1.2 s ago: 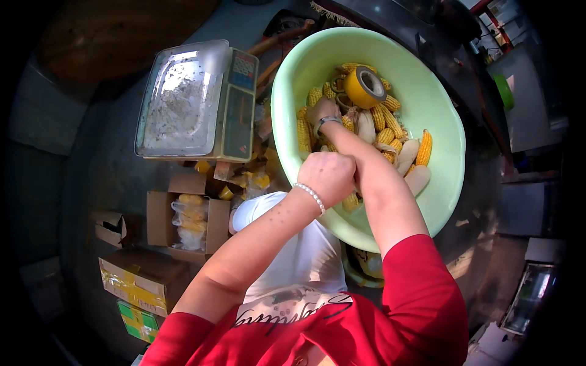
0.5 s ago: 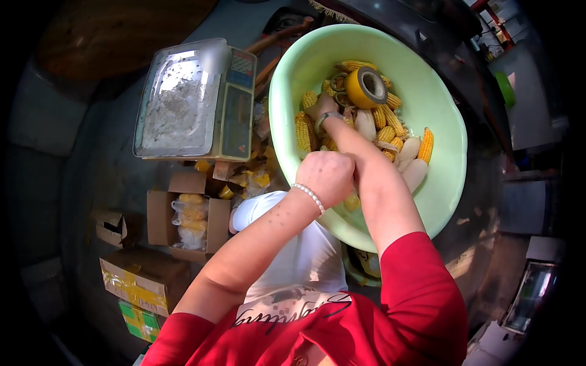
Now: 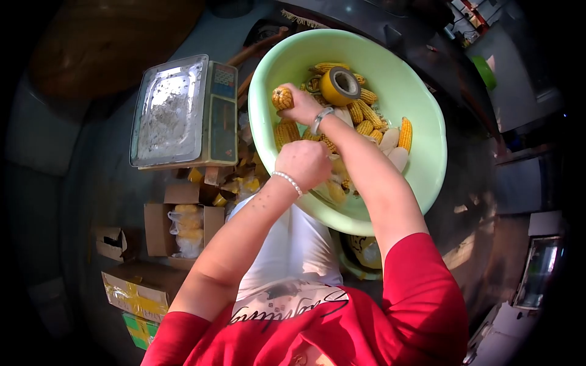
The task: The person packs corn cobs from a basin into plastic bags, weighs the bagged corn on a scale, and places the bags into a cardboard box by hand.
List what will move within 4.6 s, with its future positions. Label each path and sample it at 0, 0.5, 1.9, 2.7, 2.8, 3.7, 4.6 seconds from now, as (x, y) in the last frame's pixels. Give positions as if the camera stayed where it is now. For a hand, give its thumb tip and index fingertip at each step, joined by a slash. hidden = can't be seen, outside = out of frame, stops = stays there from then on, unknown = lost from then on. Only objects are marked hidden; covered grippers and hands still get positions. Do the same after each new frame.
yellow corn cob: (283, 98) (377, 159) (333, 167) (353, 186) (349, 188) (354, 210) (343, 194)
thin translucent plastic bag: (334, 184) (337, 178) (342, 161) (355, 177) (352, 180) (357, 205) (349, 182)
left hand: (323, 157)/(317, 159) (314, 151)/(311, 150) (320, 148)/(313, 144) (354, 156)/(353, 136) (356, 158)/(356, 139) (379, 200)/(372, 167) (400, 122)/(361, 58)
right hand: (281, 111)/(283, 88) (386, 169)/(365, 142) (361, 174)/(362, 175) (386, 166)/(383, 142) (385, 171)/(384, 147) (363, 203)/(370, 176) (382, 192)/(379, 185)

